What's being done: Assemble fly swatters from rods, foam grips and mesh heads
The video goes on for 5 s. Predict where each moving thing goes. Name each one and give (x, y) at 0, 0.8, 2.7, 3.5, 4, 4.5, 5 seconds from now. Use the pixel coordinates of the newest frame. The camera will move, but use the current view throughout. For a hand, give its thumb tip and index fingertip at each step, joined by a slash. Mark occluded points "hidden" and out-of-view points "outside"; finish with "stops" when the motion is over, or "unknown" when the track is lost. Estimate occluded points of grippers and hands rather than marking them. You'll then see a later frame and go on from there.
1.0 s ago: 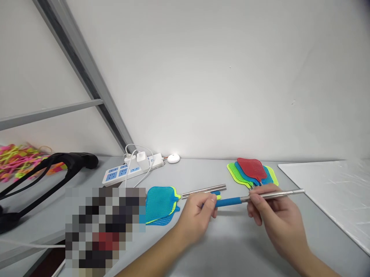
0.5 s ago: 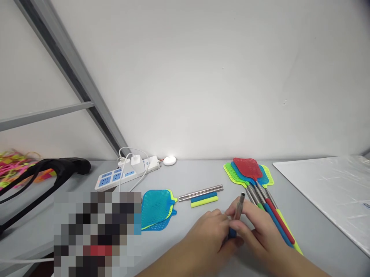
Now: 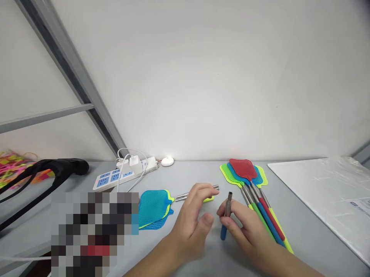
telescopic metal rod: (228, 208) (202, 197) (213, 207) (204, 205) (204, 195) (199, 204) (204, 233)
blue foam grip: (224, 230) (204, 216) hidden hidden (207, 219) (219, 219) (227, 223)
blue mesh swatter head: (153, 207) (153, 207) (153, 207) (153, 207) (155, 207) (165, 246) (175, 264)
left hand: (212, 217)/(220, 195) (199, 182)/(209, 191) (211, 207)/(214, 219) (206, 212)/(208, 224) (165, 222)/(162, 203) outside/(177, 267) outside/(179, 241)
right hand: (221, 217)/(223, 224) (206, 230)/(214, 233) unknown

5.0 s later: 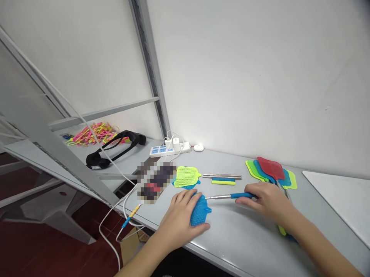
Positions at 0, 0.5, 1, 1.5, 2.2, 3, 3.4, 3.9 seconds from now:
telescopic metal rod: (223, 197) (223, 209) (222, 200) (218, 202) (219, 211) (217, 196) (211, 219) (209, 213)
blue foam grip: (243, 195) (244, 204) (244, 198) (238, 198) (240, 211) (233, 204) (224, 225) hidden
blue mesh swatter head: (198, 210) (192, 209) (187, 207) (187, 209) (187, 214) (176, 177) (165, 198) (176, 204)
left hand: (207, 227)/(203, 196) (200, 216)/(198, 194) (195, 206)/(190, 192) (195, 208)/(192, 192) (197, 208)/(195, 195) (182, 179)/(195, 176) (182, 203)/(194, 204) (195, 203)/(203, 201)
right hand: (237, 200)/(254, 204) (237, 208)/(255, 212) (236, 201)/(254, 208) (235, 202)/(238, 200) (234, 214)/(242, 220) (230, 207)/(228, 206) (221, 225)/(225, 244) (210, 215)/(210, 217)

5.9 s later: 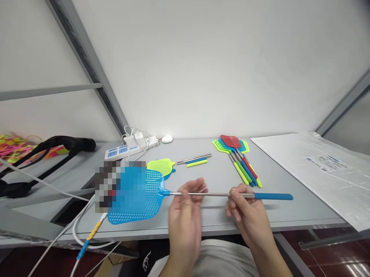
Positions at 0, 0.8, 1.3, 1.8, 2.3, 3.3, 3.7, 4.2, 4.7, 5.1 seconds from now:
telescopic metal rod: (217, 195) (211, 192) (198, 194) (192, 182) (201, 190) (189, 182) stops
blue foam grip: (273, 196) (285, 200) (276, 210) (300, 194) (315, 208) (299, 191) (305, 191) (309, 194) (308, 194) (306, 196)
blue mesh swatter head: (136, 195) (107, 184) (107, 178) (61, 166) (84, 169) (73, 171) (74, 173) (86, 177) (87, 178) (77, 172)
left hand: (184, 188)/(194, 184) (179, 184)/(191, 182) (206, 190)/(218, 197) (159, 173)/(171, 176) (195, 184)/(206, 188) (170, 174)/(177, 178) (171, 177)/(184, 177) (165, 179)/(171, 178) (163, 180)/(169, 177) (161, 179)/(169, 178)
right hand: (231, 190)/(232, 197) (241, 190)/(243, 200) (231, 195)/(232, 204) (262, 185)/(264, 192) (247, 192)/(236, 192) (273, 185)/(265, 186) (279, 183)/(273, 186) (276, 184)/(274, 187) (275, 184)/(270, 187) (272, 188)/(267, 187)

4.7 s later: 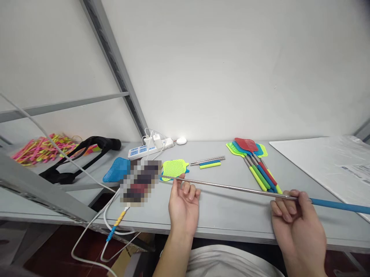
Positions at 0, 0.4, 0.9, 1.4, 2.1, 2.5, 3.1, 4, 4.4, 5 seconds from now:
telescopic metal rod: (202, 183) (203, 183) (203, 185) (220, 188) (270, 205) (280, 205) (263, 200) (250, 205) (221, 202) (228, 206)
blue foam grip: (341, 206) (338, 208) (345, 213) (367, 216) hidden hidden outside (344, 204) (315, 212) (287, 213)
blue mesh swatter head: (118, 171) (111, 165) (108, 167) (117, 168) (151, 182) (156, 188) (144, 190) (153, 204) (125, 191) (154, 200)
left hand: (178, 178)/(184, 176) (177, 177)/(184, 176) (173, 178)/(181, 173) (176, 177)/(183, 178) (172, 182)/(185, 179) (177, 186)/(187, 184) (159, 187)/(171, 187) (169, 199)/(185, 197) (136, 192)/(153, 185) (176, 199)/(193, 190)
right hand: (298, 192)/(292, 194) (295, 195)/(289, 194) (302, 204)/(301, 200) (317, 204)/(318, 206) (322, 210)/(313, 216) (309, 202)/(297, 208) (281, 196)/(268, 199) (292, 198)/(278, 201) (299, 194)/(278, 192) (284, 195)/(280, 212)

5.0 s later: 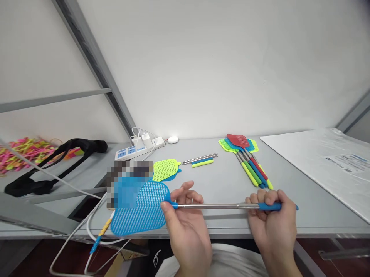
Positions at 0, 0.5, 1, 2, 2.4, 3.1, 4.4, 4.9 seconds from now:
telescopic metal rod: (220, 205) (187, 197) (197, 205) (206, 200) (254, 153) (250, 153) hidden (248, 150)
blue foam grip: (277, 207) (243, 201) (249, 207) (230, 219) (264, 163) (258, 161) hidden (248, 160)
blue mesh swatter head: (140, 206) (114, 194) (117, 201) (160, 163) (240, 134) (242, 139) stops
left hand: (163, 203)/(182, 192) (131, 190)/(138, 176) (144, 201)/(158, 182) (180, 181)/(200, 174) (213, 191)/(213, 176) (203, 194)/(202, 183) (206, 198)/(206, 188) (252, 168)/(241, 154)
right hand: (275, 189)/(270, 206) (267, 186)/(261, 196) (255, 189)/(246, 203) (232, 210)/(226, 234) (263, 167)/(262, 162) (260, 162)/(257, 158) (212, 147)/(209, 147) unknown

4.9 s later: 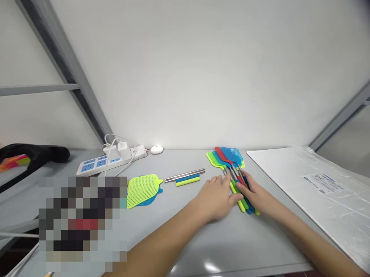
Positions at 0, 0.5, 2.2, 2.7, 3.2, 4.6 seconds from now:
telescopic metal rod: (185, 174) (185, 174) (185, 174) (183, 176) (213, 154) (207, 198)
left hand: (244, 196)/(232, 175) (242, 194)/(233, 174) (230, 194)/(224, 184) (203, 198)/(199, 191) (196, 191)/(191, 189) (179, 164)/(180, 170)

